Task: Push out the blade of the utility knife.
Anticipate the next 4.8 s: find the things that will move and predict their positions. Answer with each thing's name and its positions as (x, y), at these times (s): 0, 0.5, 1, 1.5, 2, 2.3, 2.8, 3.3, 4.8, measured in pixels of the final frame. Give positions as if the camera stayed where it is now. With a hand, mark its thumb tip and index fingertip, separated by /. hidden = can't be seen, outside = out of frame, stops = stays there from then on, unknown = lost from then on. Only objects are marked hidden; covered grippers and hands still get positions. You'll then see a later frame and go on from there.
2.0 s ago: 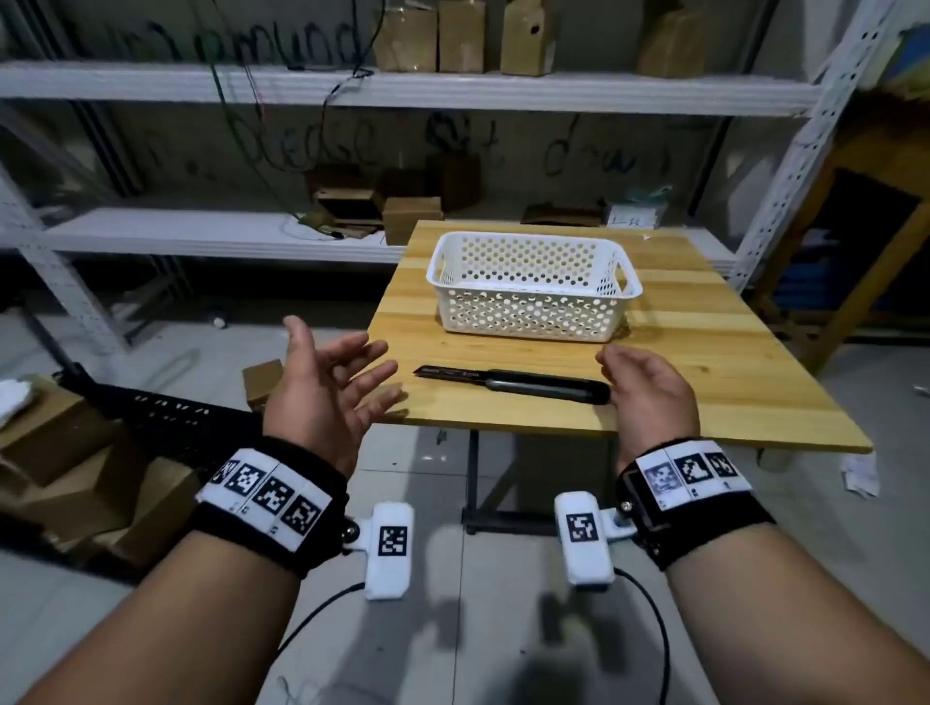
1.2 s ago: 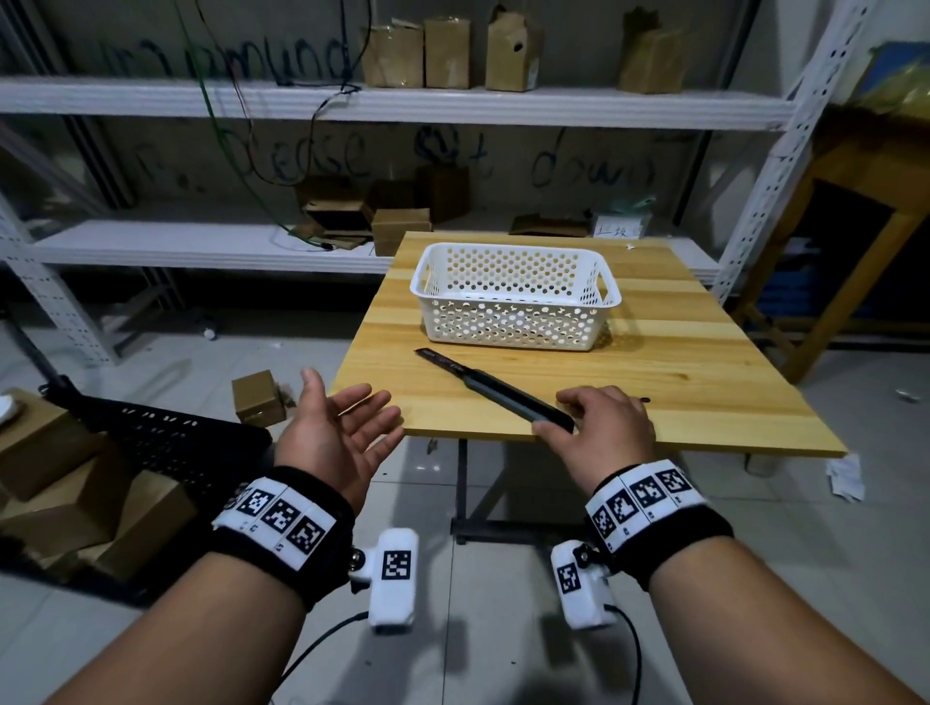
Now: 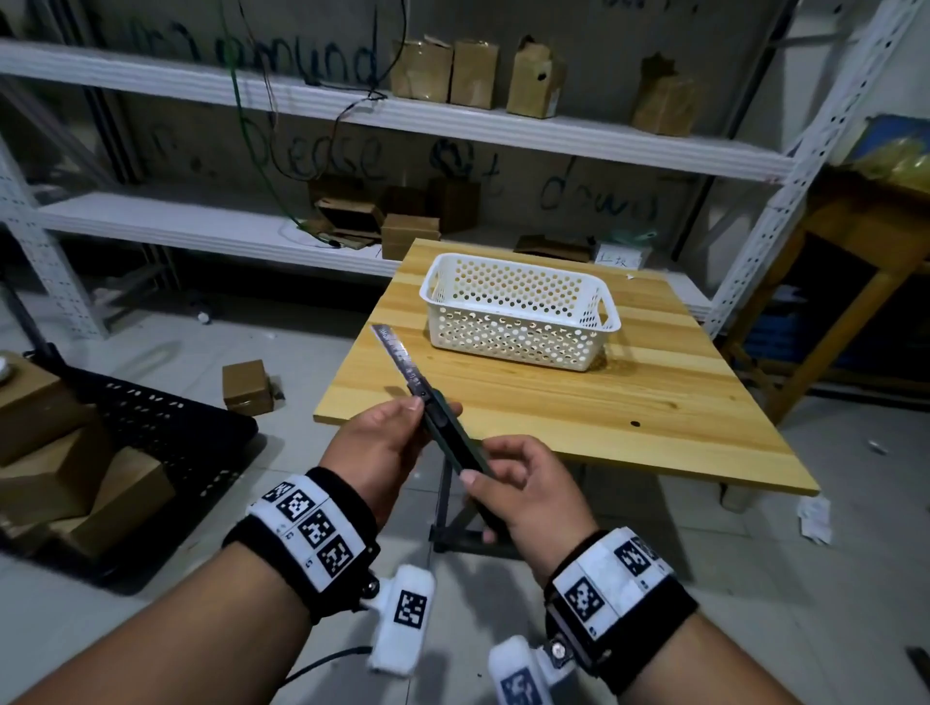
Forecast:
black and green utility knife: (450, 435) (488, 444) (486, 444) (482, 446) stops
left hand: (419, 403)/(445, 410) (462, 425)/(488, 416) (464, 423)/(488, 411) (462, 420)/(489, 412) stops
right hand: (464, 476)/(482, 452) (508, 411)/(477, 503) (488, 417)/(484, 506) (488, 420)/(481, 500) (489, 423)/(483, 495) (485, 424)/(481, 493) (487, 426)/(482, 495) (485, 427)/(481, 495) (485, 433)/(478, 497)

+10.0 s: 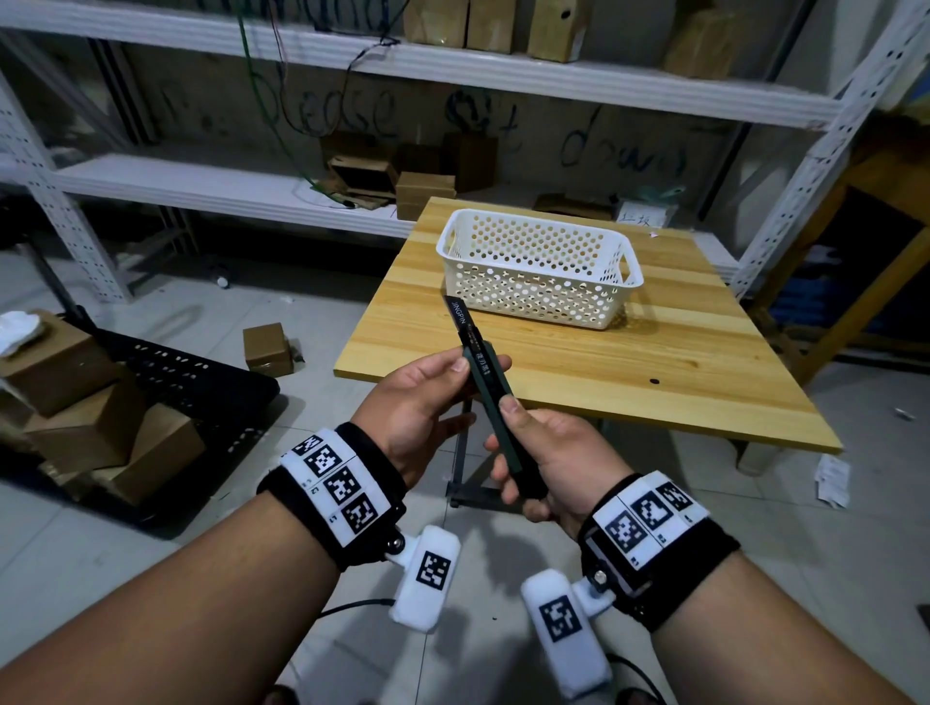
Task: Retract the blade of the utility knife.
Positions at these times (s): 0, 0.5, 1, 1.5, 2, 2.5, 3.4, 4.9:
right hand: (504, 392)/(490, 440) (503, 395)/(493, 439) (500, 398)/(491, 438) (500, 401)/(489, 439) (500, 404)/(490, 441) (500, 407)/(487, 440) (497, 412)/(483, 441) (493, 421)/(477, 440)

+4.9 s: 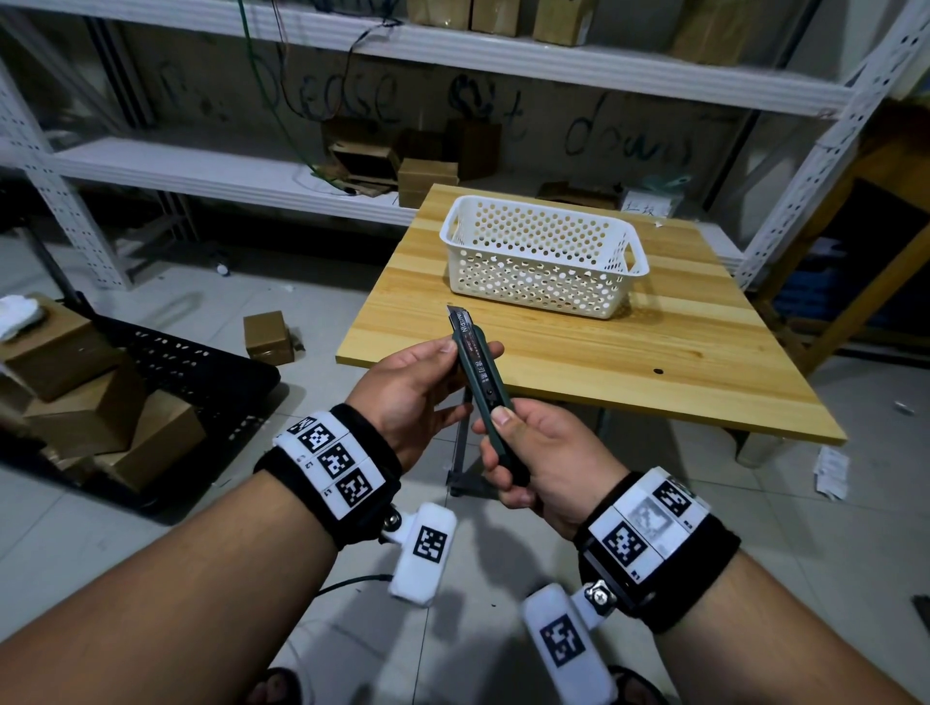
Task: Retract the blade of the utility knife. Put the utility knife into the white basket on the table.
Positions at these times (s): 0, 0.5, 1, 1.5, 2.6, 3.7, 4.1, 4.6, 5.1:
black and green utility knife: (488, 394) (487, 395) (488, 395) (495, 393) (493, 393) (489, 370) (493, 359) (498, 360) (500, 361)
left hand: (455, 349)/(484, 345) (452, 346)/(481, 343) (452, 346)/(481, 343) (467, 345)/(495, 346) (462, 346)/(490, 345) (443, 339)/(456, 319) (440, 353)/(443, 319) (440, 362)/(444, 330) (440, 365)/(447, 332)
right hand: (497, 408)/(480, 427) (494, 411)/(477, 425) (493, 411)/(475, 424) (504, 388)/(486, 427) (496, 401)/(484, 427) (521, 388)/(516, 385) (566, 370)/(559, 359) (581, 369)/(573, 357) (581, 375)/(570, 358)

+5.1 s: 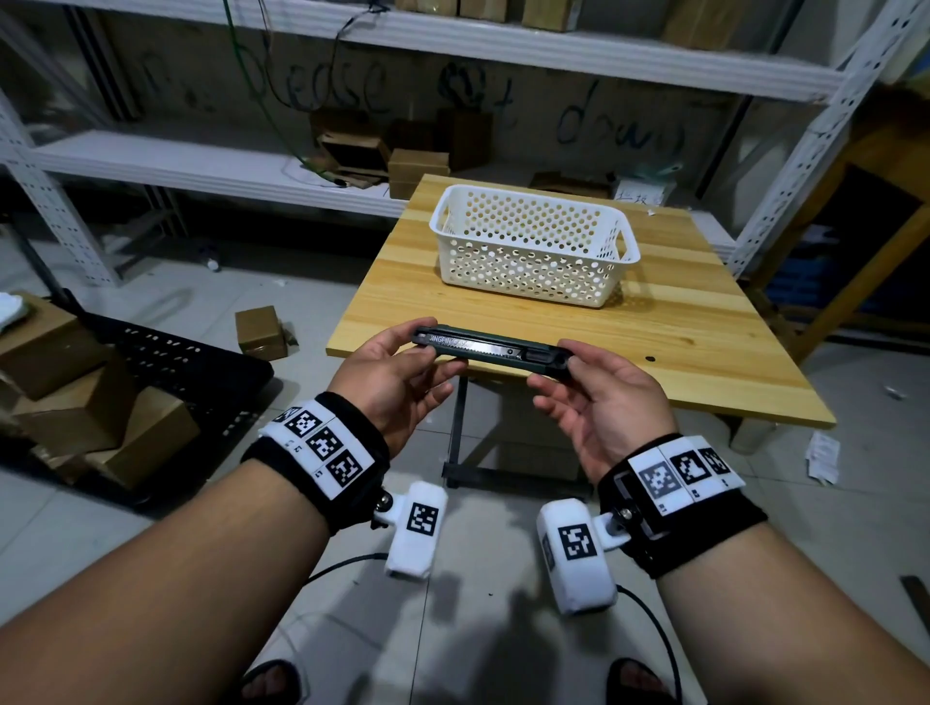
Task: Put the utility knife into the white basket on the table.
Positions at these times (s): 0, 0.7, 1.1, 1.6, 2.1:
black and green utility knife: (491, 350) (526, 291) (535, 225) (536, 216) (533, 258)
left hand: (431, 355)/(437, 322) (473, 297)/(463, 253) (487, 243)/(485, 214) (503, 220)/(504, 197) (496, 251)/(493, 254)
right hand: (572, 363)/(561, 346) (591, 318)/(605, 289) (590, 248)/(598, 214) (572, 237)/(578, 223) (571, 256)/(572, 253)

